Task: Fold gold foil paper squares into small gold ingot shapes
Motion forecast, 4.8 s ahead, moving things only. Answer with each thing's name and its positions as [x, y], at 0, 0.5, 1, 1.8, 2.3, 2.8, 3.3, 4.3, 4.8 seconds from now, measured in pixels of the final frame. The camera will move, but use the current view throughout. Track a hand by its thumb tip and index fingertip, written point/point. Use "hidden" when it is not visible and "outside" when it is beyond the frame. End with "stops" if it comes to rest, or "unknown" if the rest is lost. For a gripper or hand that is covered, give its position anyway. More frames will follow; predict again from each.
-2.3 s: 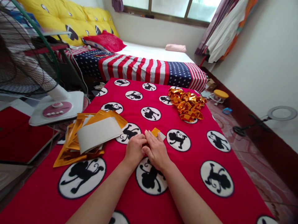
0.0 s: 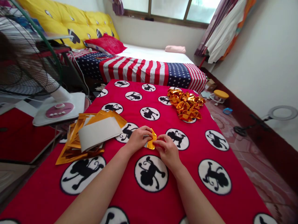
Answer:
left hand: [151, 137]/[154, 138] [146, 146]/[150, 148] [149, 143]/[149, 144] [147, 143]/[145, 146] [144, 143]/[148, 144] [148, 143]/[149, 143] [146, 142]/[147, 143] [142, 139]/[146, 142] [148, 142]/[149, 144]
right hand: [158, 146]/[152, 143] [155, 145]/[152, 144] [153, 146]/[154, 148] [153, 143]/[155, 146] [153, 142]/[155, 145] [155, 143]/[154, 144] [153, 145]/[149, 144] [154, 142]/[150, 139] [154, 141]/[152, 140]

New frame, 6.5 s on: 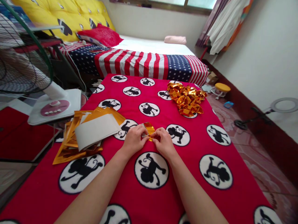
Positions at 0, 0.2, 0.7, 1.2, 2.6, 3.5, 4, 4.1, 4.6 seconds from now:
left hand: [148, 137]/[147, 136] [148, 137]/[150, 136] [148, 137]/[150, 138] [142, 136]/[149, 138] [142, 134]/[143, 135] [143, 142]/[144, 137] [140, 139]/[145, 137] stops

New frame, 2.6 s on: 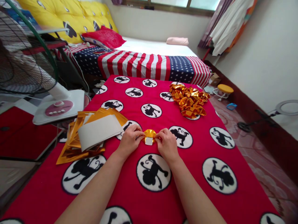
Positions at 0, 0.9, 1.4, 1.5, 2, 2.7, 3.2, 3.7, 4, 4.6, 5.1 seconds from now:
left hand: [144, 135]/[146, 136] [145, 143]/[147, 139] [143, 141]/[147, 139] [143, 141]/[147, 139] [142, 141]/[147, 137] [142, 139]/[146, 139] [143, 138]/[146, 138] [143, 138]/[147, 138] [143, 138]/[147, 139] [143, 139]/[146, 139] [145, 135]/[145, 136]
right hand: [157, 138]/[155, 139] [155, 143]/[154, 141] [157, 145]/[153, 141] [157, 144]/[153, 141] [154, 145]/[153, 140] [153, 144]/[152, 143] [155, 141]/[154, 142] [156, 140]/[153, 137] [157, 139]/[153, 137] [157, 139]/[155, 140] [157, 136]/[156, 138]

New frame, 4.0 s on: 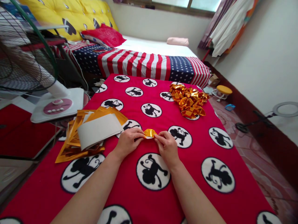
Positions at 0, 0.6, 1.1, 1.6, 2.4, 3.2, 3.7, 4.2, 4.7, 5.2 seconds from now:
left hand: [143, 138]/[147, 138] [143, 138]/[146, 138] [145, 134]/[145, 136] [145, 132]/[144, 134] [146, 131]/[144, 131] [147, 130]/[145, 131] [149, 131]/[148, 129] [150, 132]/[148, 132] [150, 135]/[148, 131] [149, 139]/[150, 137]
right hand: [157, 138]/[153, 136] [157, 138]/[155, 140] [157, 136]/[156, 138] [157, 134]/[157, 136] [157, 133]/[157, 134] [156, 132]/[156, 131] [156, 132]/[154, 131] [154, 133]/[152, 134] [156, 134]/[151, 138] [153, 140]/[152, 144]

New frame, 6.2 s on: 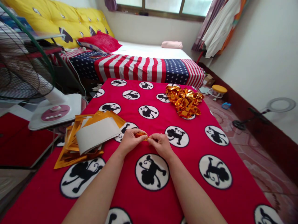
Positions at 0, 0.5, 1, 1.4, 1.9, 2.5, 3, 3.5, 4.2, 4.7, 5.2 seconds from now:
folded gold foil paper: [143, 136] [146, 132] [147, 132] [146, 135] [148, 137] [148, 131] [147, 131] [147, 131] [146, 130] stops
left hand: [147, 136]/[147, 136] [145, 132]/[145, 131] [142, 130]/[141, 140] [145, 133]/[145, 136] [148, 135]/[145, 142] [144, 133]/[146, 131] [143, 132]/[144, 131] [142, 131]/[144, 130] [141, 130]/[144, 129] [138, 131]/[140, 129] [138, 133]/[143, 130]
right hand: [147, 140]/[149, 145] [152, 135]/[154, 142] [153, 134]/[155, 141] [150, 136]/[152, 141] [149, 136]/[150, 141] [155, 131]/[153, 132] [154, 132]/[151, 131] [153, 133]/[151, 130] [153, 133]/[150, 131] [151, 135]/[147, 131] [152, 134]/[147, 130]

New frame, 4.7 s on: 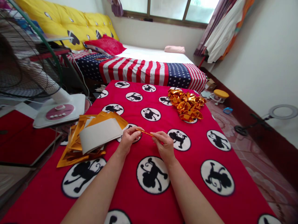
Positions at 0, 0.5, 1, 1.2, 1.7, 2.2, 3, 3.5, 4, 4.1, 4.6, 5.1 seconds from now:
folded gold foil paper: [146, 133] [147, 132] [147, 134] [148, 134] [150, 136] [150, 138] [151, 139] [153, 138] [151, 138] [151, 138] [150, 137] [153, 138]
left hand: [141, 132]/[143, 131] [140, 134]/[145, 132] [142, 134]/[147, 132] [142, 136]/[146, 132] [142, 136]/[142, 139] [143, 137]/[142, 141] [147, 139]/[143, 142] [150, 137]/[146, 143] [147, 132]/[145, 140] [148, 133]/[146, 141] [146, 131]/[145, 141] [150, 134]/[147, 142]
right hand: [154, 137]/[150, 133] [154, 137]/[150, 132] [153, 138]/[150, 134] [155, 139]/[152, 134] [158, 137]/[154, 136] [157, 137]/[153, 137] [157, 137]/[155, 140] [159, 135]/[157, 139] [157, 136]/[155, 140] [158, 136]/[155, 140] [158, 136]/[155, 140] [159, 135]/[158, 140]

